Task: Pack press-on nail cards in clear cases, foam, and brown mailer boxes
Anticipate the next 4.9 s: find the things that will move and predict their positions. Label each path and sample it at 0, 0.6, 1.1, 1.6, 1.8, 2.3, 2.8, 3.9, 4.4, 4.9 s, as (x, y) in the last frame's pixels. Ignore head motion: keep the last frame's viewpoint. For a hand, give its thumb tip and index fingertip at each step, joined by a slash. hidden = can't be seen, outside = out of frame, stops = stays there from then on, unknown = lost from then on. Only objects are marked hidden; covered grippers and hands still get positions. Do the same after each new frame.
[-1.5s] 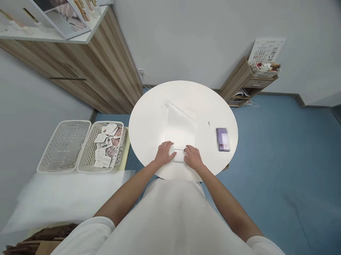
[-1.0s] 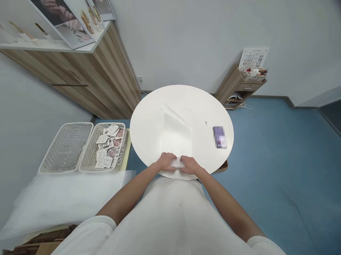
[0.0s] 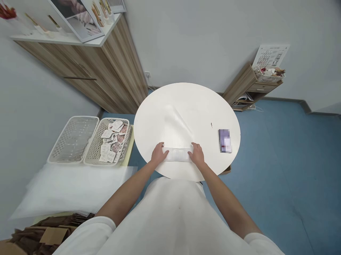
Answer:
white foam wrap with nail case inside: (177, 142) (177, 149) (177, 147) (177, 146) (178, 146) (177, 153) (177, 150) stops
left hand: (169, 152)/(166, 146) (174, 170)/(177, 161) (170, 156)/(169, 155) (164, 153)/(163, 153) (171, 157)/(171, 148) (174, 167)/(175, 162) (169, 153)/(169, 153) (164, 153)/(163, 148) (176, 166)/(181, 158) (177, 168)/(182, 158)
right hand: (189, 153)/(189, 146) (181, 171)/(179, 162) (184, 156)/(183, 156) (191, 154)/(189, 150) (186, 157)/(188, 149) (182, 168)/(181, 162) (186, 153)/(186, 153) (193, 155)/(194, 148) (188, 156)/(192, 152) (186, 153)/(185, 152)

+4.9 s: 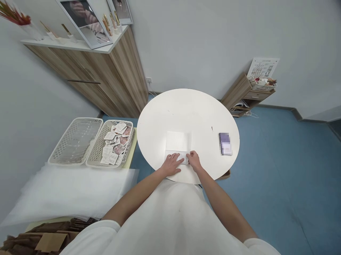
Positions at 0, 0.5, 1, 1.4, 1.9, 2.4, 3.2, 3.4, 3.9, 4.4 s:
white foam wrap with nail case inside: (178, 151) (176, 152) (175, 154) (175, 150) (175, 150) (175, 149) (179, 161) (179, 159) stops
left hand: (180, 170)/(185, 160) (170, 165)/(164, 157) (169, 158)/(166, 160) (176, 163)/(174, 165) (179, 159)/(178, 167) (176, 167)/(179, 157) (176, 164)/(177, 165) (177, 163)/(175, 160) (176, 160)/(173, 159) (173, 160)/(173, 158)
right hand: (188, 155)/(188, 155) (183, 160)/(183, 155) (180, 162)/(180, 156) (178, 165)/(177, 158) (176, 166)/(178, 158) (180, 168)/(179, 156) (182, 172)/(181, 171) (182, 159)/(183, 166) (183, 160)/(182, 158) (183, 160)/(183, 155)

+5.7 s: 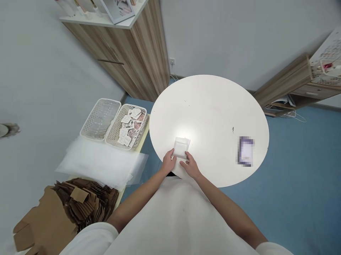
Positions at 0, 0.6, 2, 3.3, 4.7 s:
white foam wrap with nail case inside: (181, 148) (160, 123) stops
brown cardboard mailer box: (79, 195) (79, 195) (79, 195) (76, 213) (66, 230)
left hand: (175, 156)/(174, 148) (154, 133)/(155, 124) (163, 156)/(163, 149) (56, 241)/(54, 233) outside
right hand: (181, 162)/(185, 151) (156, 132)/(163, 124) (176, 156)/(176, 151) (69, 232)/(68, 214) (46, 254)/(47, 225)

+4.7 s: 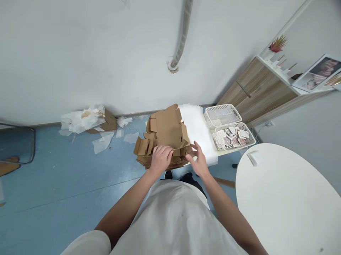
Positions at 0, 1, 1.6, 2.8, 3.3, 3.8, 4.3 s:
brown cardboard mailer box: (178, 150) (259, 182) (284, 224) (277, 215) (280, 215) (281, 215) (277, 215)
left hand: (172, 152)/(174, 151) (243, 188)/(236, 164) (258, 214)/(258, 198) (254, 191)/(254, 187) (256, 213)/(266, 213) (258, 206)/(272, 205) (251, 206)/(271, 210)
right hand: (186, 156)/(192, 142) (284, 216)/(289, 206) outside unknown

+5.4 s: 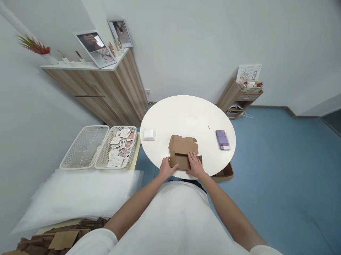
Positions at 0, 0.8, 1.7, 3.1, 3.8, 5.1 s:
brown cardboard mailer box: (183, 154) (180, 157) (183, 156) (190, 150) (195, 142) (195, 140)
left hand: (176, 165)/(170, 158) (169, 165)/(168, 160) (176, 176)/(173, 152) (189, 169)/(180, 149) (193, 157)/(186, 146) (144, 138)/(140, 136)

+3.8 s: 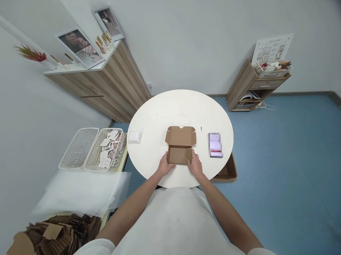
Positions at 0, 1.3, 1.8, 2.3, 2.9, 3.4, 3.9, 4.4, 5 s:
white foam wrap with nail case inside: (135, 137) (131, 137) (130, 141) (155, 144) (177, 154) (174, 156) (174, 156) (174, 156) hidden
brown cardboard mailer box: (180, 147) (180, 144) (180, 144) (180, 144) (180, 144) (180, 144) (180, 145) (178, 157) (179, 162)
left hand: (176, 164)/(170, 151) (129, 141)/(128, 138) (133, 143)/(135, 142) (156, 147)/(157, 143) (175, 161)/(175, 152) (169, 146)/(168, 142) (160, 135)/(169, 138) (157, 147)/(167, 150) (171, 173)/(167, 158)
right hand: (189, 160)/(193, 149) (139, 141)/(144, 137) (138, 143)/(141, 141) (166, 150)/(169, 145) (184, 161)/(184, 152) (191, 146)/(191, 142) (197, 132)/(186, 139) (200, 146)/(188, 149) (187, 173)/(190, 161)

